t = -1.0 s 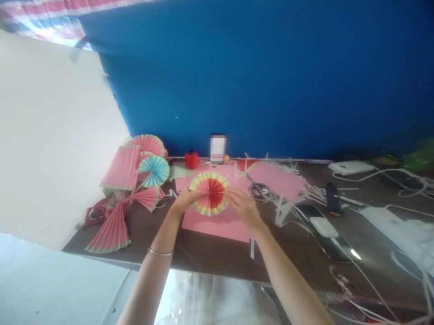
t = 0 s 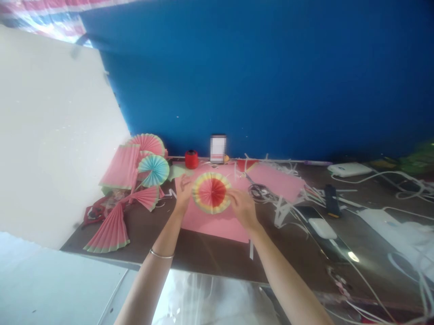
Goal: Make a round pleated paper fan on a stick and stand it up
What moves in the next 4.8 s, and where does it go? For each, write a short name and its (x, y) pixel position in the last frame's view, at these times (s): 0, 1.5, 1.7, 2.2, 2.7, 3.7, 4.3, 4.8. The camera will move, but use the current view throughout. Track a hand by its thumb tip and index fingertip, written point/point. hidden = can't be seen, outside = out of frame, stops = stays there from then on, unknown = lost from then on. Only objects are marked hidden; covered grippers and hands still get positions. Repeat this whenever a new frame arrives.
red pleated paper fan with yellow rim: (212, 193) (208, 206) (208, 206) (207, 206) (208, 208) hidden (192, 193) (191, 194)
thin wooden stick: hidden (228, 190) (228, 190) (228, 190) (228, 190) (219, 190) stops
left hand: (195, 181)/(187, 173) (210, 199)/(212, 202) (209, 198)/(213, 202) (208, 200)/(207, 202) (212, 200)/(210, 201) unknown
right hand: (231, 195)/(224, 193) (222, 201)/(220, 203) (221, 200)/(219, 204) (224, 200)/(218, 203) (221, 202)/(217, 204) (233, 195)/(230, 196) stops

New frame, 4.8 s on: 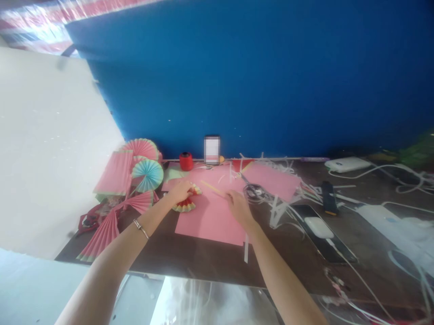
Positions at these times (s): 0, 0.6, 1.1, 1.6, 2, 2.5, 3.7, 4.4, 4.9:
light green paper strip: (176, 174) (176, 174) (176, 174) (176, 174) (176, 174) hidden hidden (207, 205) (211, 197)
left hand: (192, 193)/(192, 194) (188, 193)/(194, 197) (189, 196)/(202, 195) (184, 187)/(195, 188) (165, 197)/(172, 197) (169, 198)/(175, 198) (189, 210)/(191, 194) (194, 208)/(201, 206) (207, 204)/(216, 199)

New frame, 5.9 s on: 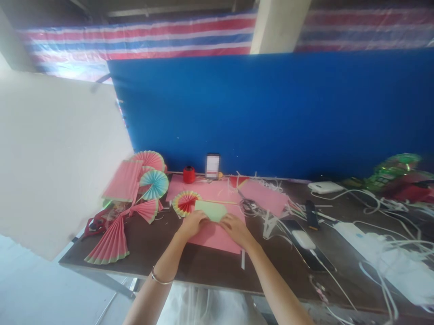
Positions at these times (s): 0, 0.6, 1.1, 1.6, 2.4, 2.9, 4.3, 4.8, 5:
left hand: (206, 221)/(212, 222) (203, 217)/(204, 220) (200, 215)/(200, 218) (202, 210)/(203, 212) (201, 206)/(199, 201) (198, 203)/(196, 203) (197, 204)/(194, 203) (200, 207)/(201, 204) (202, 210)/(201, 205)
right hand: (220, 221)/(219, 225) (223, 220)/(225, 224) (223, 217)/(226, 222) (219, 216)/(217, 211) (221, 208)/(223, 209) (226, 204)/(226, 204) stops

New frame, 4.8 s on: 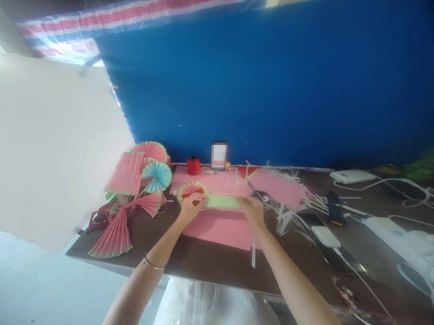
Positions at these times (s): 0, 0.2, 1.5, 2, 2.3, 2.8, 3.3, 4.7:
left hand: (205, 200)/(207, 197) (207, 203)/(207, 198) (209, 202)/(207, 198) (209, 203)/(209, 198) (209, 201)/(207, 198) (224, 205)/(225, 207) (218, 202)/(220, 203) (199, 192)/(202, 191)
right hand: (236, 196)/(235, 197) (236, 196)/(235, 197) (219, 203)/(221, 202) (220, 203)/(221, 203) (224, 200)/(227, 204) (225, 199)/(228, 210) (230, 198)/(236, 206) (237, 196)/(237, 198)

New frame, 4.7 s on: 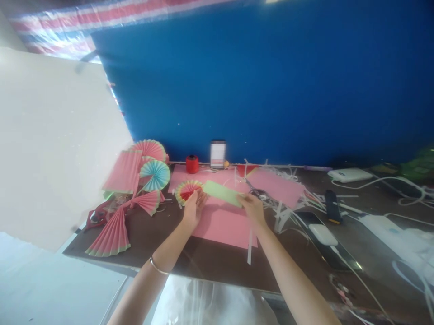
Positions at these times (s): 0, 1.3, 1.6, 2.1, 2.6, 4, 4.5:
light green paper strip: (222, 193) (221, 198) (224, 205) (223, 215) (224, 208) (223, 210) (223, 211)
left hand: (198, 190)/(201, 190) (207, 195)/(207, 195) (209, 196)/(209, 196) (219, 208)/(220, 213) (215, 203)/(218, 206) stops
right hand: (236, 195)/(236, 197) (237, 195)/(236, 197) (237, 196)/(237, 198) (234, 200)/(234, 203) (224, 204)/(224, 203) (235, 196)/(231, 201) (238, 195)/(232, 199)

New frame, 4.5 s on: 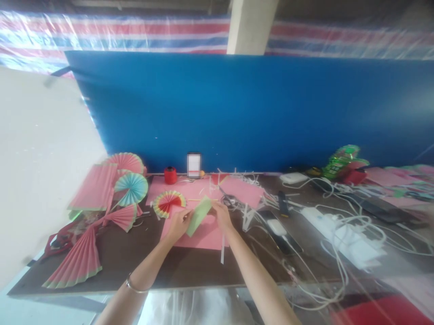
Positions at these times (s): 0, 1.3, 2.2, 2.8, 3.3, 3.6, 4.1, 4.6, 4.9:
light green paper strip: (199, 217) (197, 212) (193, 204) (191, 206) (188, 204) (188, 204) (193, 210) (191, 212) (191, 215)
left hand: (191, 212)/(195, 214) (191, 210)/(191, 218) (190, 206)/(190, 215) (188, 206)/(190, 209) (186, 204)/(188, 205) (185, 204)/(187, 204) (189, 206)/(189, 207) (187, 205)/(187, 205) (189, 207)/(191, 205)
right hand: (210, 200)/(206, 205) (199, 210)/(200, 213) (198, 209)/(198, 215) (199, 209)/(197, 212) (199, 209)/(198, 212) (199, 210)/(196, 212) (200, 211)/(195, 206) (199, 212)/(194, 207) (199, 209)/(199, 201)

